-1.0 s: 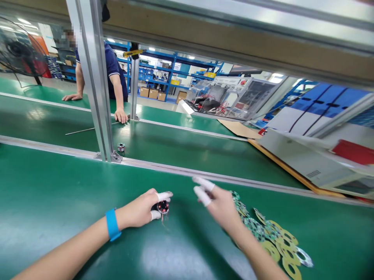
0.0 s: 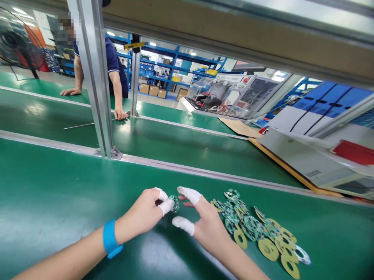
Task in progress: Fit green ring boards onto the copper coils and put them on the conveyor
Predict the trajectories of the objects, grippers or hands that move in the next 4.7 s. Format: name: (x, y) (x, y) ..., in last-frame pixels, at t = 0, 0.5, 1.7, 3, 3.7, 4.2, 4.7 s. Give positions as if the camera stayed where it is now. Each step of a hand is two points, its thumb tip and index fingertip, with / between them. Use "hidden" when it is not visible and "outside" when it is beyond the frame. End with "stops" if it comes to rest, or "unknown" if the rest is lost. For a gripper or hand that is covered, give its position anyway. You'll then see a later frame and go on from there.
green ring board: (174, 204) (184, 193) (185, 197) (185, 197) (185, 197) (177, 198) (168, 206)
left hand: (172, 202)/(166, 214) (167, 220)/(160, 202) (169, 214)/(163, 201) (163, 205)/(162, 206) (171, 211)/(165, 195) (169, 221)/(160, 207) (171, 216)/(161, 207)
right hand: (174, 216)/(177, 189) (178, 196)/(177, 191) (184, 198)/(185, 190) (167, 206)/(169, 205) (185, 195)/(187, 185) (177, 206)/(173, 195) (170, 212)/(165, 199)

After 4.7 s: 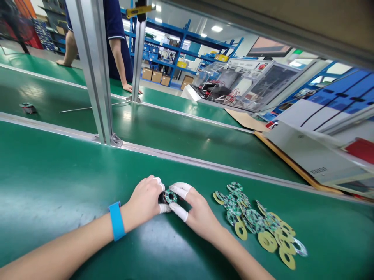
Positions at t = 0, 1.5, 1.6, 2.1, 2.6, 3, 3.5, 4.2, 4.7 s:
black stator with copper coils: (165, 198) (168, 196) (169, 197) (180, 197) (179, 198) (185, 215) (178, 211) (151, 136) (84, 124)
green ring board: (170, 197) (172, 194) (173, 196) (179, 194) (178, 194) (182, 206) (178, 207) (152, 133) (84, 120)
black stator with copper coils: hidden hidden hidden hidden hidden outside (149, 272) (176, 253) (169, 229)
left hand: (173, 207)/(162, 197) (169, 208)/(162, 199) (168, 208)/(162, 199) (165, 203)/(169, 206) (170, 211)/(170, 208) (165, 207)/(166, 208) (165, 200)/(169, 183) (158, 141)/(156, 140) (151, 174)/(155, 165)
right hand: (172, 203)/(168, 190) (169, 203)/(165, 196) (169, 203)/(165, 193) (174, 204)/(168, 190) (176, 205)/(167, 190) (177, 205)/(170, 188) (174, 195)/(174, 190) (173, 272)/(168, 278) (161, 275)/(158, 275)

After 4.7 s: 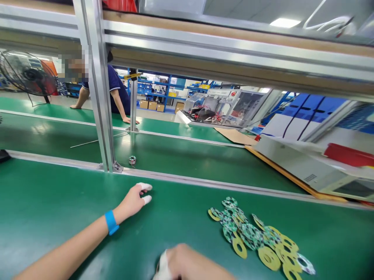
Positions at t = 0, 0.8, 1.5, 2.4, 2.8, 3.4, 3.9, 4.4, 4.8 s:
black stator with copper coils: (167, 249) (157, 217) (159, 217) (161, 218) stops
green ring board: hidden hidden (214, 210) (179, 207) (168, 209) (178, 209) (176, 215) (178, 214) (168, 212)
left hand: (148, 196)/(152, 187) (161, 225)/(165, 217) (161, 231)/(165, 218) (164, 218)/(168, 211) (165, 209)/(160, 221) (158, 207)/(157, 212) (167, 212)/(159, 215) (169, 230)/(164, 217) (169, 230)/(159, 221)
right hand: outside (163, 232)/(160, 237) (224, 219)/(212, 209) (178, 207)/(177, 205) (169, 219)/(170, 198) (173, 213)/(171, 206) (178, 212)/(178, 205) (180, 218)/(181, 212) (171, 219)/(166, 209)

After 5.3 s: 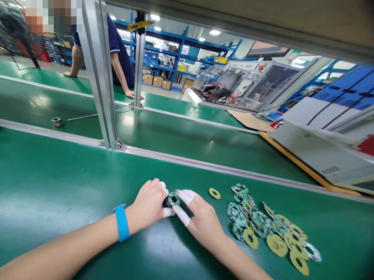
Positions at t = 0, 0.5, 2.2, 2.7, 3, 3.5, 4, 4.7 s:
black stator with copper coils: (169, 201) (169, 201) (190, 222) (153, 139) (122, 135) stops
green ring board: (174, 199) (170, 198) (195, 222) (152, 133) (122, 131) stops
left hand: (173, 211)/(164, 201) (175, 211)/(165, 200) (169, 208)/(172, 207) (159, 140)/(157, 138) (159, 164)/(161, 150) (169, 207)/(176, 185) (169, 206)/(171, 201) (160, 195)/(174, 187)
right hand: (177, 205)/(175, 193) (179, 205)/(175, 193) (187, 211)/(177, 195) unknown

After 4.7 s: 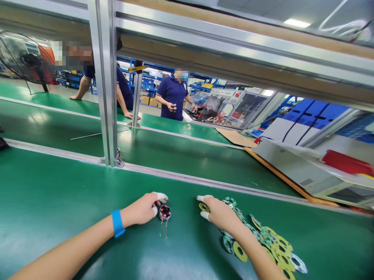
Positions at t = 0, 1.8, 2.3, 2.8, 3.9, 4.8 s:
green ring board with yellow back: (205, 208) (204, 204) (191, 206) (174, 209) (167, 212) (167, 213)
left hand: (155, 209)/(168, 201) (162, 193)/(160, 203) (177, 213)/(177, 214) (171, 204)/(164, 218) (173, 222)/(159, 213) (173, 222)/(158, 214)

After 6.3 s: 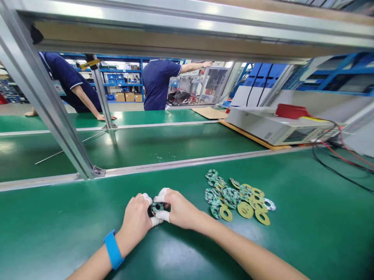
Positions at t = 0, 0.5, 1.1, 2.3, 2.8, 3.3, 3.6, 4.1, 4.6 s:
black stator with copper coils: (154, 210) (150, 205) (151, 202) (109, 226) (112, 159) (63, 184) stops
green ring board with yellow back: (158, 207) (152, 202) (151, 198) (109, 223) (112, 157) (63, 180) stops
black stator with copper coils: hidden hidden hidden hidden hidden (154, 220) (153, 220) (147, 226) (153, 226)
left hand: (160, 213)/(151, 210) (161, 216)/(151, 209) (154, 219)/(160, 217) (162, 216)/(160, 210) (130, 153)/(127, 150) (137, 209)/(143, 189) (154, 238)/(158, 207) (155, 242)/(156, 228) (154, 237)/(154, 228)
right hand: (158, 215)/(158, 214) (159, 220)/(151, 201) (161, 214)/(152, 203) (164, 201)/(162, 206) unknown

